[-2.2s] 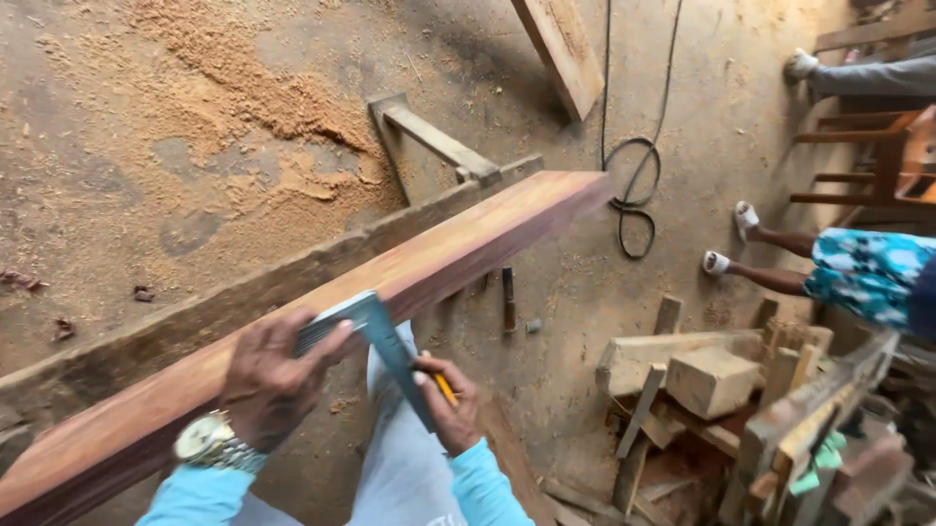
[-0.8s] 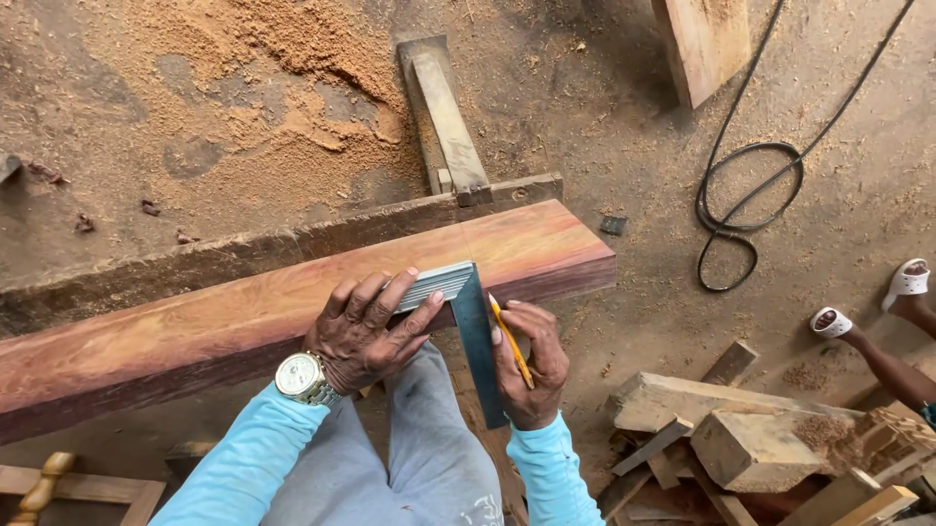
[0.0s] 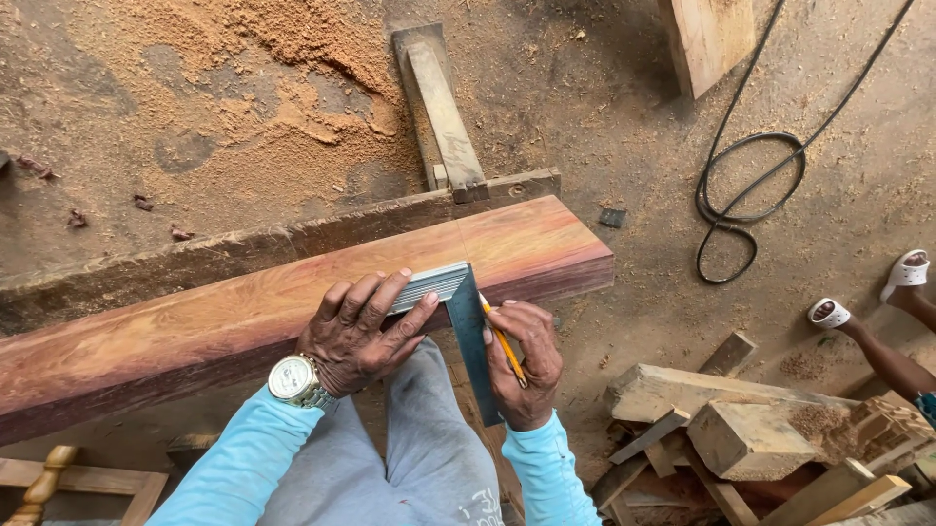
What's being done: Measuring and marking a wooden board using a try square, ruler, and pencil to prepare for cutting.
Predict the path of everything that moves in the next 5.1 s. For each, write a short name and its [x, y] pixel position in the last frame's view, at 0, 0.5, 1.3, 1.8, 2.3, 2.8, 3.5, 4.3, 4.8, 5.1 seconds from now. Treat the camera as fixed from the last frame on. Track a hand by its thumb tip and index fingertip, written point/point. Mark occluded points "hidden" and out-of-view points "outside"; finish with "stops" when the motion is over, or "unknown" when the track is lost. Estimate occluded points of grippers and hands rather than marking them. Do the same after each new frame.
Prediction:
reddish wooden board: [285, 314] [285, 314] [285, 314] [285, 314] [285, 314] [285, 314] [285, 314] [285, 314] [285, 314] [248, 310]
metal try square: [464, 307] [463, 307] [462, 304] [462, 305] [463, 304] [463, 306] [466, 305] [468, 306] [524, 313] [627, 310]
yellow pencil: [503, 340] [503, 340] [500, 340] [500, 339] [499, 338] [500, 340] [505, 351] [514, 371] [534, 396] [585, 375]
left hand: [421, 334]/[433, 296] [420, 335]/[434, 296] [419, 335]/[433, 296] [420, 336]/[432, 297] [421, 335]/[434, 296] [420, 335]/[433, 297] [422, 337]/[435, 298] [417, 335]/[438, 295] [327, 371]/[312, 293] [256, 372]/[278, 300]
right hand: [488, 329]/[492, 315] [489, 330]/[491, 315] [486, 328]/[489, 314] [486, 328]/[489, 314] [485, 327]/[489, 314] [485, 329]/[487, 315] [493, 340]/[495, 324] [504, 359]/[506, 339] [517, 366]/[505, 366] [572, 338]/[576, 345]

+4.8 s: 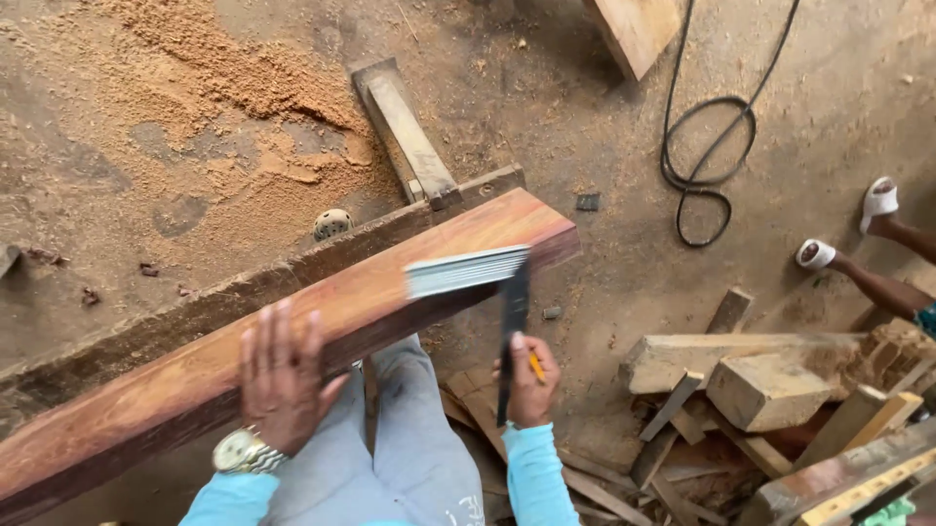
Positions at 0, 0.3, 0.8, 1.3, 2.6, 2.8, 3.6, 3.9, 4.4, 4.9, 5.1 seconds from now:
reddish wooden board: [285, 336] [281, 352] [253, 320] [241, 298] [275, 280] stops
metal try square: [512, 292] [606, 268] [594, 117] [578, 124] [408, 193] [407, 188] [415, 189] [408, 178] stops
yellow pencil: [537, 365] [581, 336] [573, 211] [570, 208] [463, 255] [464, 254] [468, 248] [464, 256] [446, 195] [438, 187] [439, 190]
left hand: [346, 380]/[314, 314] [288, 394]/[292, 328] [306, 285]/[262, 263] [317, 263]/[288, 241] [359, 183]/[374, 145] [369, 187]/[380, 153] [368, 201]/[390, 167] stops
right hand: [515, 341]/[507, 344] [561, 305]/[567, 311] [563, 188]/[559, 201] [550, 188]/[561, 208] [430, 258]/[448, 228] [432, 263]/[449, 229] [439, 257]/[450, 225] [454, 241]/[466, 209] [437, 197]/[434, 172] [428, 188]/[425, 168] [428, 188]/[428, 170]

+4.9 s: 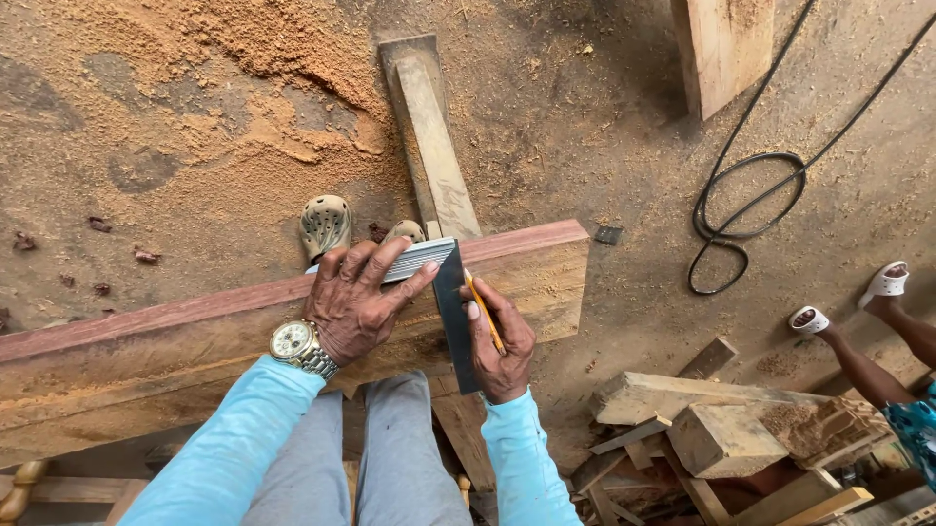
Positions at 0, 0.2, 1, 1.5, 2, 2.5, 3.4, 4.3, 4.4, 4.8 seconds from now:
metal try square: [449, 282] [448, 283] [449, 279] [450, 279] [453, 278] [460, 280] [461, 291] [387, 343] [334, 427] outside
yellow pencil: [486, 311] [485, 312] [486, 307] [488, 307] [496, 341] [501, 374] [498, 291] hidden hidden hidden
left hand: [391, 296]/[432, 268] [394, 295]/[431, 267] [400, 291]/[431, 265] [400, 291]/[432, 264] [407, 289]/[436, 262] [420, 284]/[443, 260] [422, 293]/[447, 266] [345, 375]/[328, 320] [306, 482]/[296, 438] outside
right hand: [474, 307]/[476, 281] [473, 305]/[477, 280] [475, 301]/[477, 274] [477, 301]/[477, 274] [486, 335]/[485, 312] [492, 368]/[490, 346] [489, 286]/[488, 267] [544, 411]/[540, 431] [521, 432]/[524, 445] outside

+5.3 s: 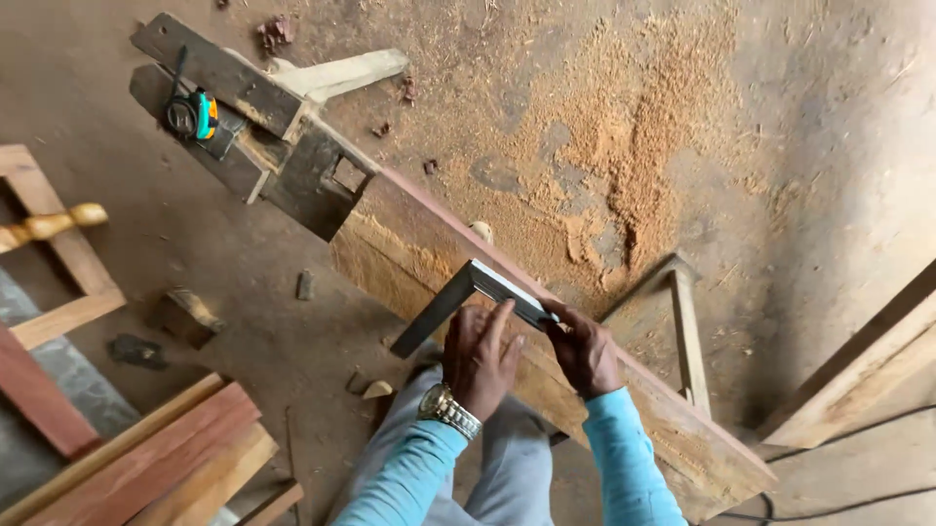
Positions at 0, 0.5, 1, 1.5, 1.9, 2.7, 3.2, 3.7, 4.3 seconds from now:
metal try square: [461, 289] [457, 260] [448, 253] [443, 251] [444, 250] stops
left hand: [521, 338]/[508, 300] [501, 288]/[523, 246] [489, 286]/[516, 241] [490, 283]/[515, 240] [492, 285]/[516, 241] [495, 287]/[519, 240] stops
right hand: [543, 323]/[544, 301] [540, 286]/[540, 263] [534, 275]/[538, 257] [529, 271]/[534, 252] [531, 270]/[538, 252] [536, 271]/[542, 251] stops

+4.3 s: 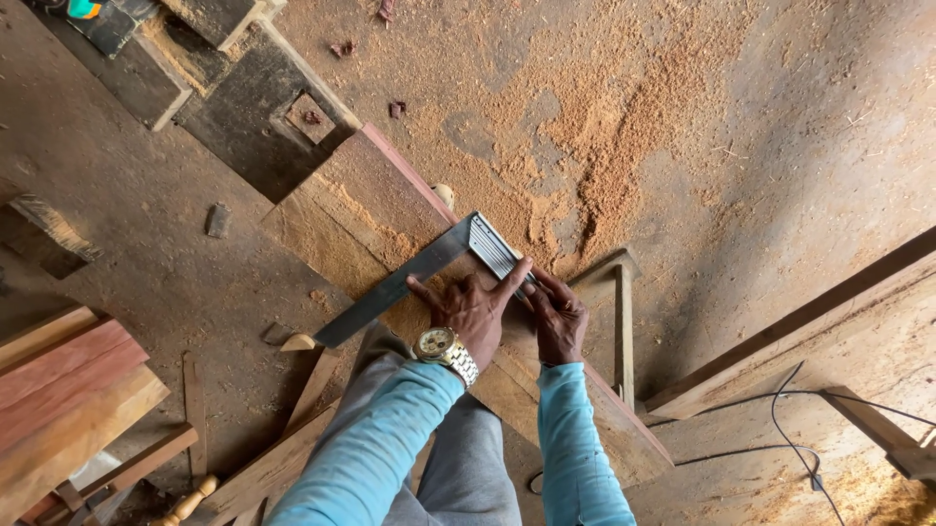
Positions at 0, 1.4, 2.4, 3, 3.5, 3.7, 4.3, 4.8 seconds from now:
metal try square: [439, 253] [456, 236] [477, 229] [480, 224] [485, 225] [471, 228] [435, 251] [440, 247]
yellow pencil: hidden [355, 290] [365, 282] [389, 266] [394, 261] [389, 260] [418, 249] [441, 232]
left hand: [488, 302]/[527, 262] [503, 280]/[493, 265] [460, 326]/[458, 312] [460, 327]/[461, 315] [462, 324]/[465, 313] [502, 286]/[503, 278] [505, 280]/[509, 273] [516, 275]/[529, 248]
right hand: [530, 289]/[537, 270] [351, 294]/[349, 284] [361, 290]/[361, 281] [390, 268]/[388, 264] [393, 270]/[396, 259] [389, 270]/[391, 259] [413, 255]/[410, 248] [437, 243]/[433, 236]

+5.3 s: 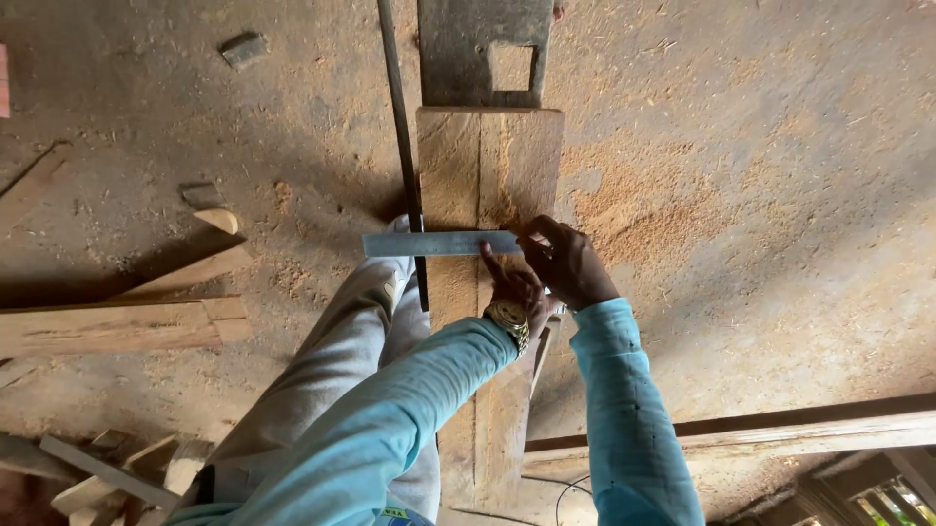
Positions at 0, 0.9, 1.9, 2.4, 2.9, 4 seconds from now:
reddish wooden board: [486, 307] [486, 307] [486, 307] [486, 307] [486, 307] [505, 253]
metal try square: [483, 243] [479, 243] [508, 225] [703, 423] hidden [565, 458]
left hand: [567, 291]/[555, 272] [556, 294]/[563, 273] [504, 289]/[543, 267] [529, 266]/[537, 258] [663, 20]/outside [530, 1]/[503, 4]
right hand: [528, 240]/[526, 231] [539, 233]/[534, 227] [553, 247]/[558, 234] [644, 454]/[649, 443] unknown

